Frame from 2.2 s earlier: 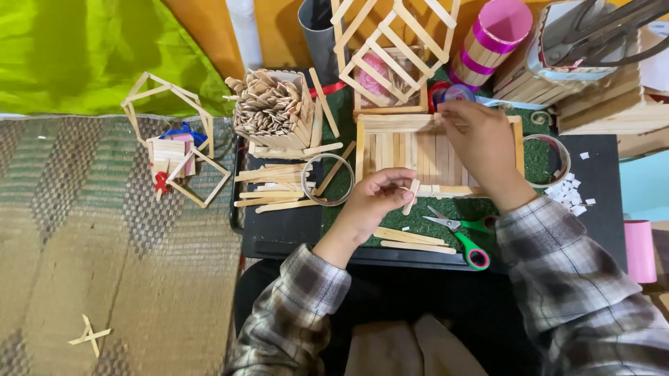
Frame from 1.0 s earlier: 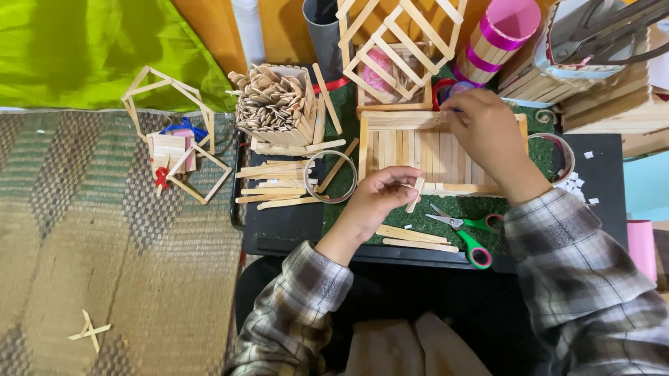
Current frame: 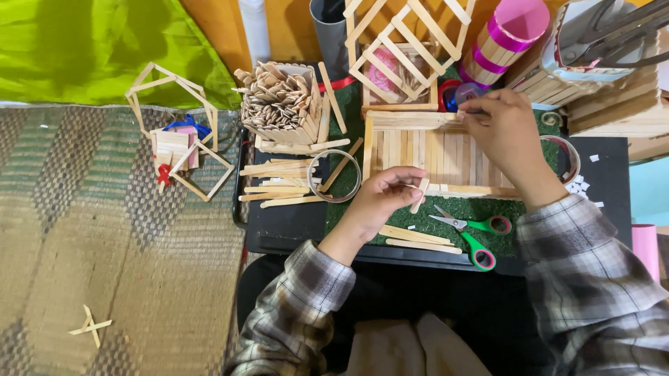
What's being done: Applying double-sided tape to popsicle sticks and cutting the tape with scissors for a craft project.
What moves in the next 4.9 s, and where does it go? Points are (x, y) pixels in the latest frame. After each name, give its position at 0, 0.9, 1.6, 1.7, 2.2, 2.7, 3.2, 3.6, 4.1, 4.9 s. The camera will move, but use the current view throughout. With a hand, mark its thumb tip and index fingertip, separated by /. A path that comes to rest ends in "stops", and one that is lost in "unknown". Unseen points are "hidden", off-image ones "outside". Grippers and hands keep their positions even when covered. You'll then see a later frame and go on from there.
short popsicle stick piece: (419, 195) (420, 196) (420, 196) (420, 195) (419, 197) (420, 197) (420, 198) (419, 197) (431, 210) (558, 165)
left hand: (421, 195)/(421, 171) (421, 196)/(421, 171) (422, 196)/(422, 171) (422, 196)/(423, 171) (422, 197)/(423, 172) (423, 198)/(422, 172) (422, 197)/(423, 173) (423, 197)/(424, 172) (430, 217)/(425, 173) (340, 162)/(344, 156)
right hand: (465, 116)/(464, 107) (446, 119)/(447, 109) (452, 119)/(450, 100) (443, 123)/(445, 103) (443, 124)/(447, 114) (445, 125)/(445, 113) (442, 131)/(442, 105) (446, 117)/(446, 114) (438, 197)/(427, 187) (580, 170)/(575, 167)

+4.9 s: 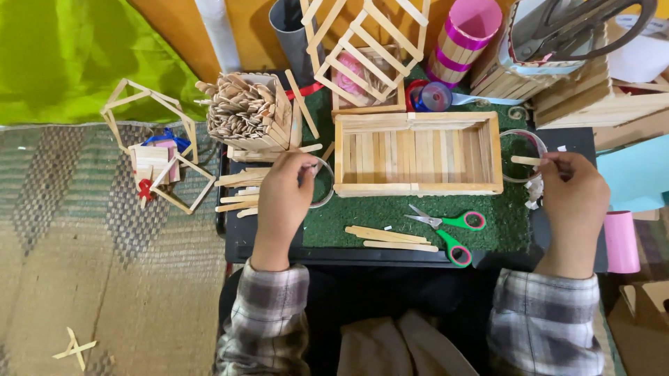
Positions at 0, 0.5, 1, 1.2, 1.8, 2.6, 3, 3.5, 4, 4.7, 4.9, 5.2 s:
white double-sided tape roll: (315, 182) (316, 180) (309, 181) (309, 181) (310, 179) (313, 183) (313, 182) (313, 182) (323, 197) (309, 220) stops
short popsicle stick piece: (528, 161) (521, 164) (441, 218) (427, 213) (421, 211) (421, 216) (426, 211) stops
left hand: (311, 170)/(315, 164) (311, 171)/(317, 170) (308, 180)/(316, 171) (314, 182)/(317, 176) (318, 171)/(321, 171) (274, 190)/(277, 189) (325, 208)/(322, 201) (330, 208)/(324, 203) (325, 208)/(320, 202) (271, 187)/(271, 196) (198, 174)/(183, 168) (178, 199)/(182, 199)
right hand: (548, 164)/(544, 162) (541, 172)/(535, 169) (459, 218)/(455, 215) (440, 221)/(441, 214) (433, 216)/(433, 212) (433, 217)/(432, 210) (394, 243)/(388, 234) (392, 239)/(391, 235) (393, 240)/(390, 232) (339, 247)/(327, 238) (333, 242)/(327, 238) (336, 238)/(331, 237)

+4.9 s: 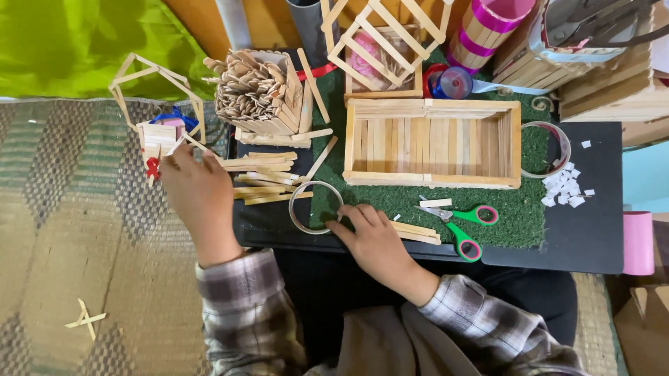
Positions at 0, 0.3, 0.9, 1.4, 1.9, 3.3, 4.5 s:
white double-sided tape roll: (316, 207) (320, 205) (322, 205) (383, 203) (427, 165) (447, 209) (377, 161)
left hand: (204, 155)/(189, 149) (184, 180)/(189, 180) (226, 168)/(213, 158) (334, 207)/(346, 171) (376, 146)/(396, 166) (437, 220)/(438, 235) (389, 196)/(387, 165)
right hand: (340, 231)/(334, 226) (344, 226)/(338, 225) (348, 227)/(341, 223) (422, 203)/(406, 203) (464, 185)/(483, 141) (474, 197)/(465, 179) (471, 251)/(480, 213)

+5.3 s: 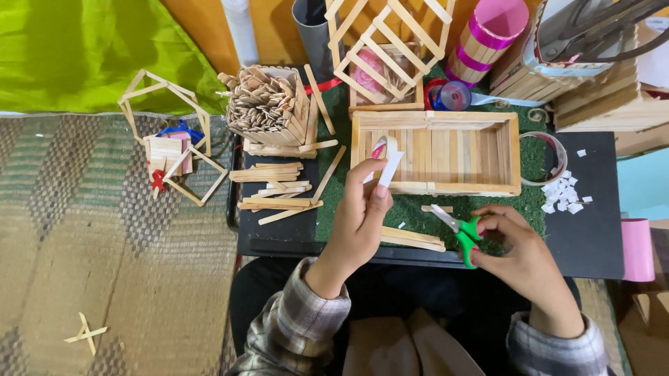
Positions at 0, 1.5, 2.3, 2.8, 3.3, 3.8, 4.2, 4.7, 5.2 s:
white double-sided tape roll: (383, 163) (394, 215) (392, 215) (392, 215) (385, 212) (351, 167) (369, 169) (351, 161) (351, 161)
green-handled scissors: (461, 230) (445, 232) (443, 233) (443, 231) (439, 224) (437, 224) (440, 224) (468, 227) (467, 223)
left hand: (383, 191)/(388, 167) (410, 210)/(415, 208) (409, 211)/(412, 209) (410, 210)/(412, 206) (401, 208)/(407, 186) (401, 208)/(413, 196) (400, 206)/(416, 205) (392, 191)/(395, 184) (391, 190)/(394, 183)
right hand: (472, 256)/(476, 238) (430, 281)/(450, 243) (436, 279)/(449, 250) (431, 273)/(447, 249) (423, 262)/(449, 243) (448, 254)/(464, 232) (445, 255)/(464, 231) (481, 259)/(493, 223) (486, 250)/(497, 211)

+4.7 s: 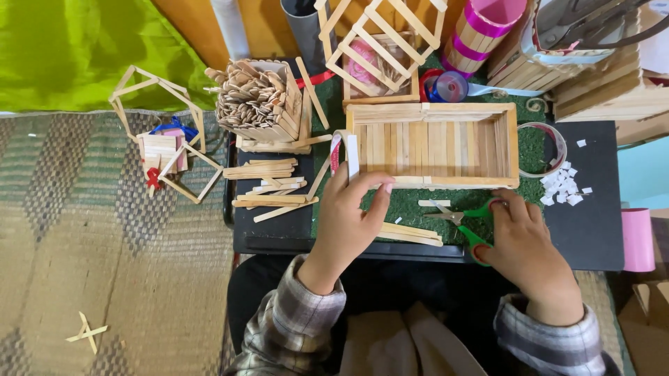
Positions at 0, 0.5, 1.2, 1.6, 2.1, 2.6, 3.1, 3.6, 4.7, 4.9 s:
white double-sided tape roll: (344, 157) (344, 156) (341, 167) (392, 187) (415, 206) (372, 181) (402, 177) stops
full-length popsicle stick: (408, 238) (408, 238) (418, 207) (424, 205) (430, 230) (388, 185) (394, 200) (398, 206) (396, 213) (398, 218)
left hand: (386, 186)/(389, 179) (385, 185)/(389, 178) (358, 174)/(357, 144) (425, 213)/(405, 156) (434, 227)/(441, 176) (379, 181)/(373, 152) (414, 205)/(424, 189) (419, 211)/(429, 193) (426, 201)/(435, 188) (426, 204)/(435, 189)
right hand: (479, 253)/(492, 216) (485, 244)/(495, 204) (441, 220)/(439, 212) (446, 207)/(444, 204) (454, 172)/(449, 162) (449, 195)/(455, 168) (447, 199)/(470, 171) (454, 202)/(470, 170) (452, 197)/(448, 194) (444, 199)/(442, 197)

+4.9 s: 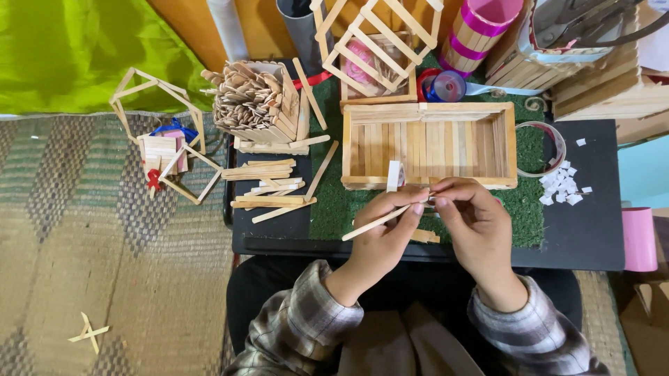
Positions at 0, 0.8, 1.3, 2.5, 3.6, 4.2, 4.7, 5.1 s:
white double-sided tape roll: (395, 179) (395, 183) (395, 184) (409, 180) (435, 198) (394, 167) (383, 160) (404, 173)
green-handled scissors: (456, 217) (456, 217) (456, 217) (456, 217) (456, 217) (458, 219) (460, 226) (458, 232)
full-length popsicle stick: (387, 218) (399, 225) (400, 230) (386, 216) (364, 203) (352, 202) (355, 208) (377, 227)
left hand: (420, 204)/(428, 189) (426, 209)/(429, 194) (425, 210)/(427, 193) (419, 211)/(424, 200) (397, 214)/(415, 186) (384, 191)/(401, 187) (380, 189)/(395, 188) (398, 202)/(405, 200)
right hand: (439, 198)/(437, 197) (438, 196)/(439, 195) (438, 191)/(439, 190) (438, 203)/(438, 192) (460, 186)/(458, 170) (474, 245)/(485, 203) (481, 248)/(489, 229) (446, 259)/(464, 237)

